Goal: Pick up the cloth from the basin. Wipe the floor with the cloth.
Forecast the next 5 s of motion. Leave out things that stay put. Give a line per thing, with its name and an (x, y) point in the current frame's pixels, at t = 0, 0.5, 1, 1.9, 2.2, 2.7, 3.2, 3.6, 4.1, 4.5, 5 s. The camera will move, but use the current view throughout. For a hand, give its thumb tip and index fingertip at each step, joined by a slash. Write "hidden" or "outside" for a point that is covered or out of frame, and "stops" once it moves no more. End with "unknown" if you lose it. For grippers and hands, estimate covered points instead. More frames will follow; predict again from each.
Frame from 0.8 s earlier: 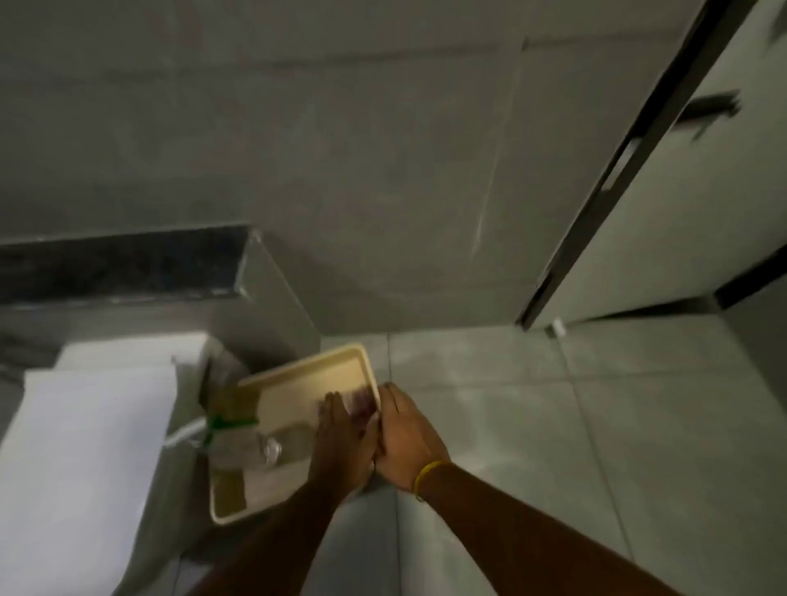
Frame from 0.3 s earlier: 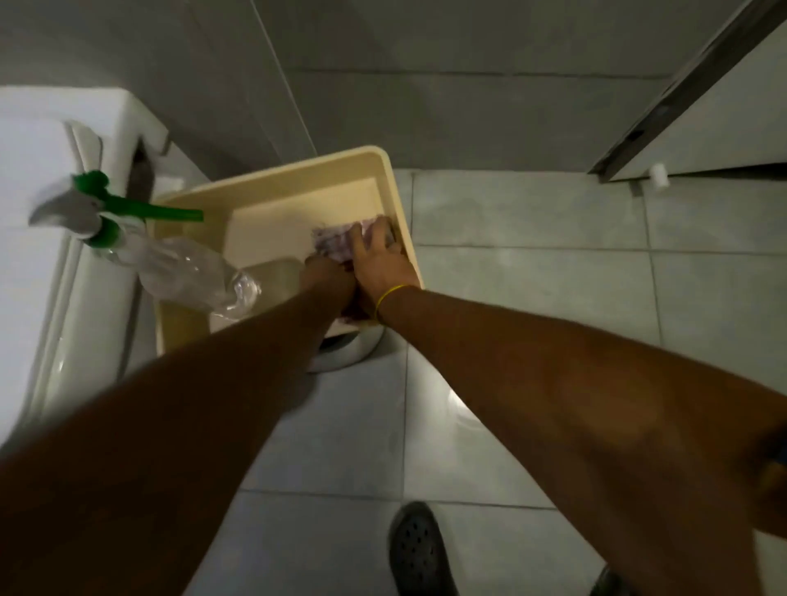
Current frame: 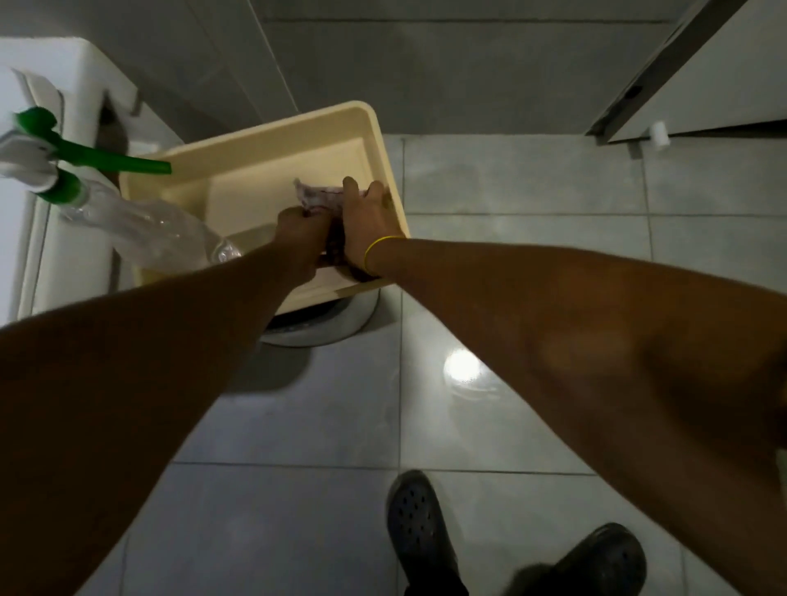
red and white striped cloth: (332, 215) (540, 190) (658, 425) (593, 412) (635, 455) (630, 442) (673, 443) (607, 406) (692, 446) (587, 408) (695, 415)
left hand: (332, 212)/(336, 220) (548, 190)/(554, 162) (652, 440)/(644, 403) (542, 463)/(531, 420) (540, 462)/(531, 418) (542, 465)/(531, 417) (539, 463)/(528, 419) stops
right hand: (347, 234)/(351, 191) (574, 194)/(558, 206) (676, 435)/(676, 415) (577, 427)/(599, 401) (621, 472)/(643, 447) (605, 452)/(636, 441) (650, 447)/(687, 444) (584, 410)/(617, 393) (661, 448)/(697, 441) (563, 423)/(589, 398) (664, 422)/(699, 414)

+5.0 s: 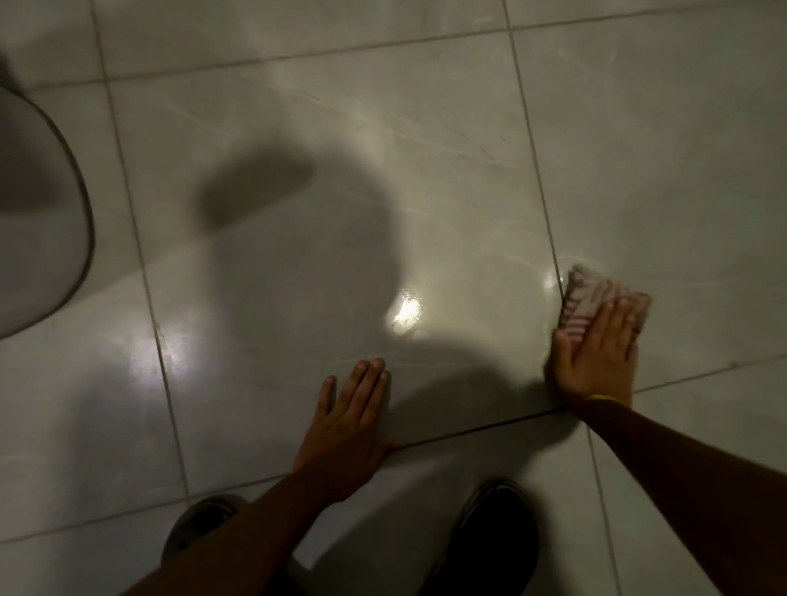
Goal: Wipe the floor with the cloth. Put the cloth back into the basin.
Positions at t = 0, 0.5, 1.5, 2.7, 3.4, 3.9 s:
red and white striped cloth: (600, 315) (473, 383) (596, 344) (473, 348) (505, 335) outside
left hand: (394, 437)/(377, 375) (393, 438)/(378, 374) (396, 435)/(379, 373) (448, 386)/(435, 352) (488, 306)/(461, 314) outside
right hand: (562, 334)/(606, 312) (468, 427)/(485, 369) (552, 357)/(597, 329) (483, 372)/(511, 332) (520, 324)/(527, 316) outside

